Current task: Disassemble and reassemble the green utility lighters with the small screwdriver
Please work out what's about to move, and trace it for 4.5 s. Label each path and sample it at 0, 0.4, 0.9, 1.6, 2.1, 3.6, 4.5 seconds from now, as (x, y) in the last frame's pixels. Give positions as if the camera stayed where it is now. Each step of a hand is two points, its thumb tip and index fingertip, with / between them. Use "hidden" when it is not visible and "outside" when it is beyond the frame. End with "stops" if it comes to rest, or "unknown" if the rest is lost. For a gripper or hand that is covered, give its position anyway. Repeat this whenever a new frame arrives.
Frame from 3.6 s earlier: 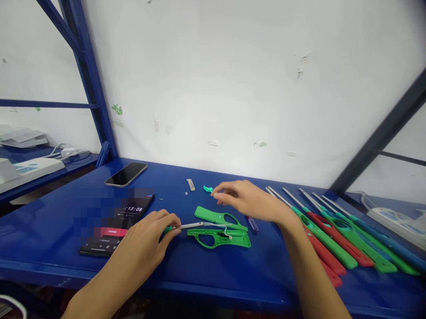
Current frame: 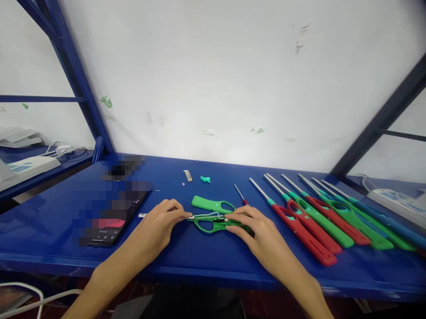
left hand: (179, 214)/(192, 218) (178, 215)/(192, 219) (181, 214)/(192, 221) (183, 216)/(194, 220) (187, 218)/(197, 212) (214, 180)/(211, 171) (203, 216)/(216, 207)
right hand: (229, 226)/(223, 220) (229, 226)/(224, 222) (230, 226)/(225, 228) stops

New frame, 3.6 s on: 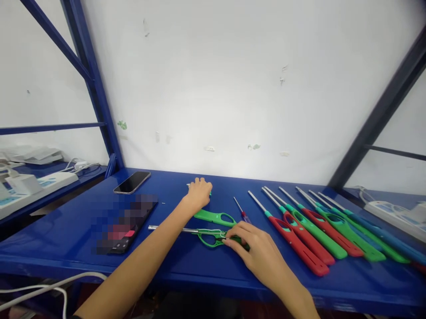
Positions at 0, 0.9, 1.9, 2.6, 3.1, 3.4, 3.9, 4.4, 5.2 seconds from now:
metal nozzle tube with teal collar: (189, 230) (198, 229) (193, 229) (193, 230) (193, 230) (193, 230) (193, 230) (192, 232) (191, 235)
teal plastic trigger: (210, 192) hidden (211, 235) (215, 234) (216, 236) (216, 237) (216, 238) stops
left hand: (215, 193)/(212, 184) (204, 226)/(216, 218) (206, 228)/(211, 229) (207, 227)/(217, 230) (210, 229)/(217, 232) (208, 227)/(215, 234) (208, 230)/(217, 234) (207, 232)/(220, 233) (211, 236)/(218, 239)

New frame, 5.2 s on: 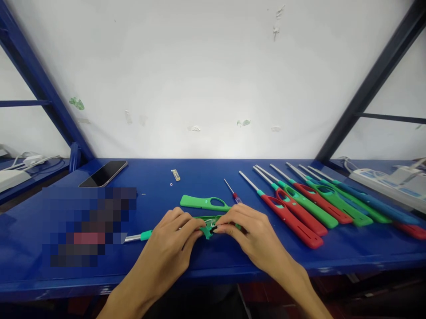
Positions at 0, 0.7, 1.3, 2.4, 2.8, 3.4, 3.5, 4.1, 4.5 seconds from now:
metal nozzle tube with teal collar: (173, 229) (171, 229) (173, 226) (176, 229) (176, 227) (187, 210) (186, 212) (180, 223) (176, 225)
left hand: (198, 227)/(206, 229) (190, 222)/(204, 222) (194, 216)/(207, 217) (201, 223)/(209, 219) (187, 223)/(188, 224) (188, 210)/(191, 212) (189, 211)/(191, 213) (188, 222)/(191, 219) (184, 223)/(189, 221)
right hand: (217, 226)/(218, 233) (217, 230)/(217, 234) (218, 223)/(218, 226) (213, 231)/(210, 224) (213, 231)/(208, 223) stops

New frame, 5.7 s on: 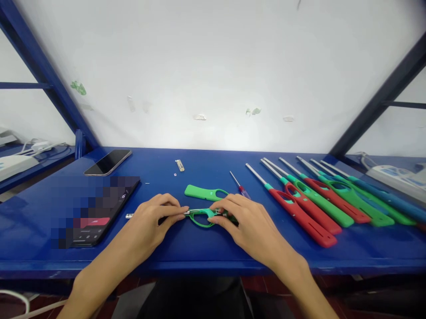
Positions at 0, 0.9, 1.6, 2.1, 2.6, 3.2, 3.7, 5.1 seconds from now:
left hand: (186, 210)/(190, 215) (207, 219)/(217, 209) (207, 219)/(215, 210) (206, 220)/(217, 212) (206, 222)/(219, 212) (207, 221)/(220, 213) (206, 222)/(219, 214) (200, 213)/(206, 197)
right hand: (212, 215)/(212, 212) (235, 207)/(228, 209) (229, 217)/(222, 213) (230, 219)/(221, 216) (234, 219)/(222, 219) (234, 219)/(221, 220) (235, 220)/(221, 217) (230, 221)/(221, 216)

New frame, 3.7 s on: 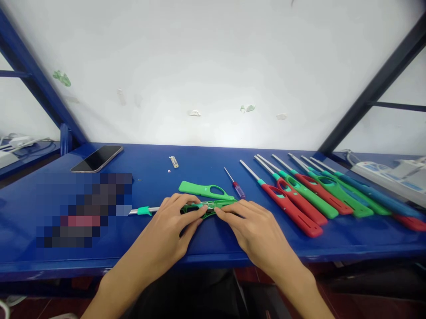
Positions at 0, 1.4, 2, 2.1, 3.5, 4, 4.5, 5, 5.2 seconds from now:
metal nozzle tube with teal collar: (182, 208) (176, 208) (176, 207) (176, 207) (165, 209) (169, 208) stops
small translucent fuel tank: (174, 162) (174, 162) (174, 162) (174, 162) (174, 162) (182, 164) (192, 166) (197, 164) (196, 165)
left hand: (200, 218)/(213, 211) (194, 210)/(200, 194) (194, 211)/(202, 207) (194, 211)/(202, 204) (188, 212)/(197, 206) (188, 213)/(199, 196) (181, 197)/(190, 191) (134, 178)/(129, 172) (142, 178)/(138, 171)
right hand: (228, 216)/(215, 213) (223, 217)/(214, 212) (223, 216)/(216, 213) (225, 214)/(218, 212) (188, 185)/(182, 179) (172, 163)/(176, 156) (191, 167)/(196, 166) (195, 164)/(197, 165) (195, 167)/(198, 165)

